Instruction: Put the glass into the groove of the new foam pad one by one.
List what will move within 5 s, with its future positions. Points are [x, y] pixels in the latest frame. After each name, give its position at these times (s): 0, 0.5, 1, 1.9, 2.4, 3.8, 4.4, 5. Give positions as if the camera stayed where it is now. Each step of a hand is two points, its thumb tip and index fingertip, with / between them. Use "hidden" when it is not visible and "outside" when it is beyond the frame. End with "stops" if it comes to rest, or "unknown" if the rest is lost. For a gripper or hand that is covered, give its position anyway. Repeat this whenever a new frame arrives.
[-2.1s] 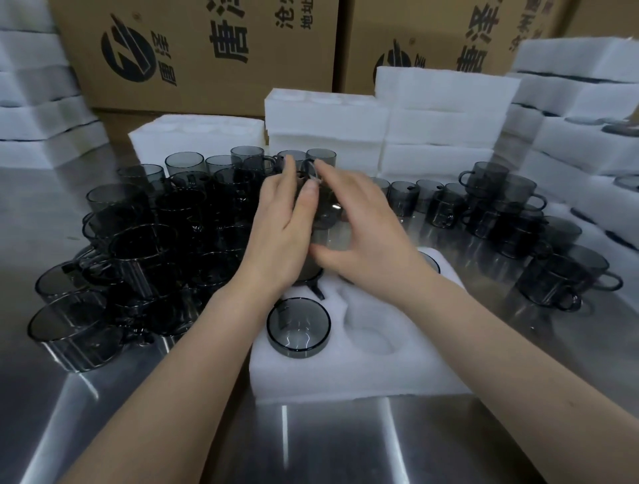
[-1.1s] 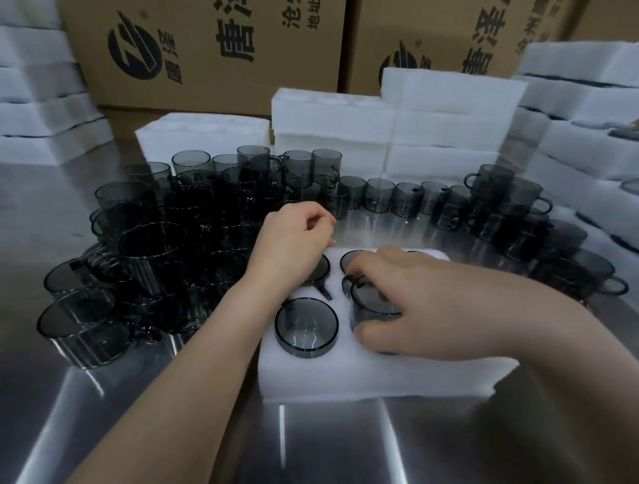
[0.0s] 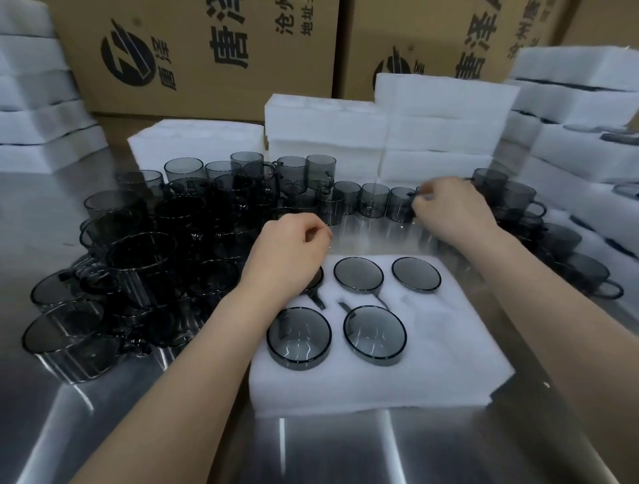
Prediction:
smoky glass mug: [430, 219] [425, 220] [339, 218] [360, 230] [392, 215] [359, 201] [375, 221] [360, 198]
left hand: [320, 228]/[334, 238] [321, 229]/[335, 238] [376, 256]/[342, 188] [371, 259]/[364, 196] [410, 334]/[375, 188] [370, 228]/[352, 184] [377, 251]/[368, 191] [373, 223]/[346, 176]
right hand: [424, 200]/[427, 211] [438, 218]/[423, 205] [343, 222]/[333, 203] [338, 201]/[366, 210] [396, 169]/[388, 195] [359, 218]/[356, 187] [388, 184]/[382, 204] [385, 182]/[359, 174]

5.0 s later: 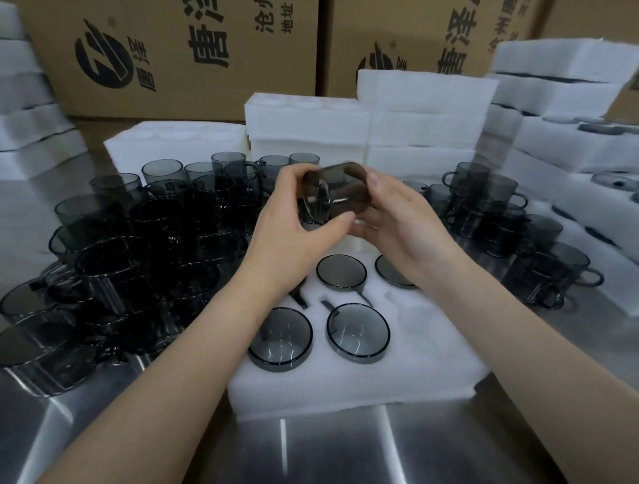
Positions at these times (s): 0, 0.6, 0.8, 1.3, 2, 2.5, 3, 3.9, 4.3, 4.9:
smoky glass mug: [333, 194] [351, 221] [345, 209] [338, 217] [325, 195] [314, 197] [328, 197] [343, 207] [350, 209] [348, 210]
left hand: [353, 219]/[325, 173] [358, 256]/[358, 180] [352, 240]/[344, 174] [352, 246]/[350, 181] [340, 221]/[320, 157] [307, 182]/[319, 181] [335, 185]/[329, 183] [340, 208]/[344, 173] [363, 242]/[355, 179] [364, 243]/[351, 171]
right hand: [363, 177]/[338, 170] [355, 180]/[359, 196] [362, 184]/[343, 180] [337, 206]/[350, 190] [356, 185]/[355, 221] [350, 195]/[332, 204] [367, 174]/[358, 207] [352, 182]/[322, 193] [371, 176]/[340, 185] [362, 175]/[331, 195]

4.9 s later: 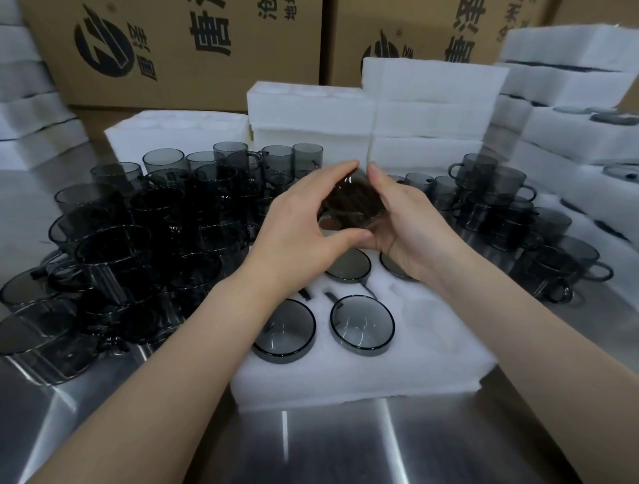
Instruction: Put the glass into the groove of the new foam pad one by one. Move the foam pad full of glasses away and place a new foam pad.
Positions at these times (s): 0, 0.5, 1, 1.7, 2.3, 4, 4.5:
smoky glass mug: [352, 201] [362, 195] [356, 204] [369, 211] [427, 293] hidden hidden
left hand: [369, 234]/[357, 159] [357, 233]/[369, 144] [365, 238]/[354, 150] [375, 212]/[353, 153] [346, 233]/[347, 246] unknown
right hand: [368, 164]/[336, 185] [368, 160]/[322, 173] [363, 176]/[338, 168] [363, 181]/[362, 167] [391, 290]/[379, 276] unknown

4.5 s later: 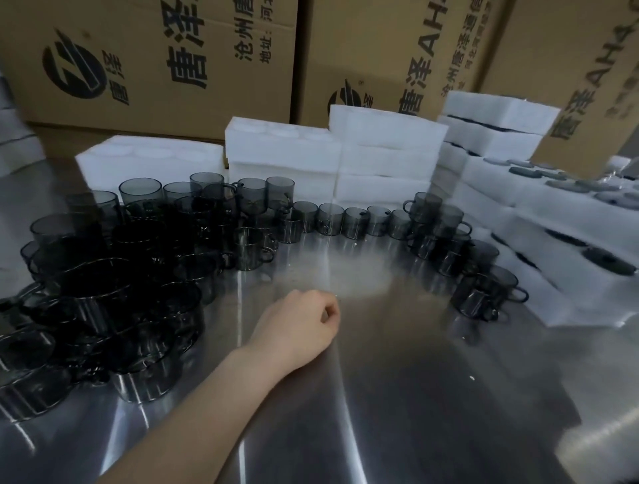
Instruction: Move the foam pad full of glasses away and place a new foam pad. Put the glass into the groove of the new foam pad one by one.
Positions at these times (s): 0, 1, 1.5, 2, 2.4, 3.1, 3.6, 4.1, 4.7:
white foam pad: [387, 130] [387, 130] [381, 167] [370, 225] [356, 301] [328, 322] [334, 334] stops
smoky glass mug: [250, 250] [250, 250] [250, 250] [250, 250] [250, 250] [251, 247] [298, 221] [313, 240] [300, 244]

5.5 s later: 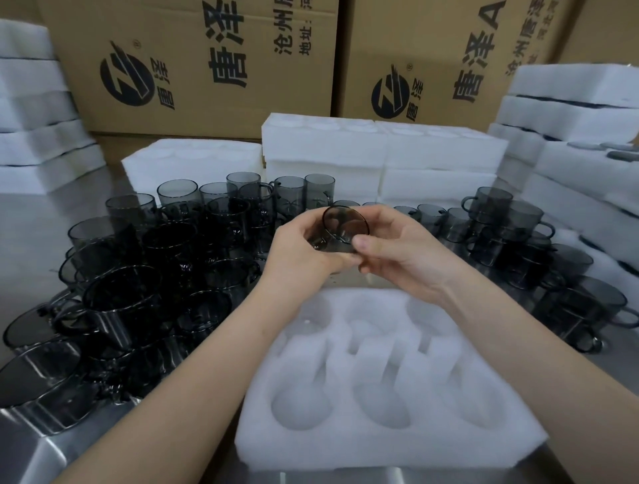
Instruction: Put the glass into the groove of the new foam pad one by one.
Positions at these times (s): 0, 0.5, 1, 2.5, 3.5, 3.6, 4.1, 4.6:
smoky glass mug: [340, 230] [360, 240] [344, 225] [334, 211] [340, 222] [344, 224] [350, 224] [352, 233]
left hand: [360, 262]/[352, 218] [385, 276]/[364, 221] [364, 248]/[336, 205] [351, 226]/[333, 200] [354, 236]/[333, 215] [360, 245]/[334, 211] [358, 250]/[340, 204] [378, 262]/[367, 199]
right hand: [353, 244]/[345, 218] [371, 203]/[373, 224] [370, 207]/[343, 207] [364, 205]/[355, 234] [373, 203]/[386, 241] [367, 203]/[380, 244] [360, 209]/[328, 217] [364, 198]/[342, 214]

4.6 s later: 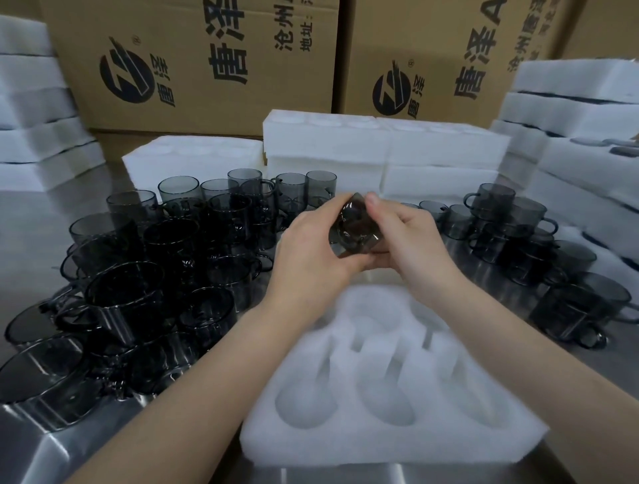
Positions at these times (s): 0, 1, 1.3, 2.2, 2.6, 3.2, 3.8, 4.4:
smoky glass mug: [355, 229] [372, 241] [374, 226] [343, 219] [329, 264] [307, 297] [307, 315] [316, 315]
left hand: [381, 258]/[371, 194] [373, 272]/[382, 206] [377, 263]/[382, 181] [373, 225]/[360, 184] [286, 268]/[303, 255] [285, 283]/[304, 256] [293, 251]/[315, 246] [331, 264]/[314, 294]
right hand: [367, 194]/[345, 209] [368, 201]/[347, 215] [377, 192]/[338, 204] [362, 207]/[337, 214] [346, 268]/[317, 239] [307, 322]/[271, 276] [303, 334]/[274, 310] [485, 244]/[492, 247]

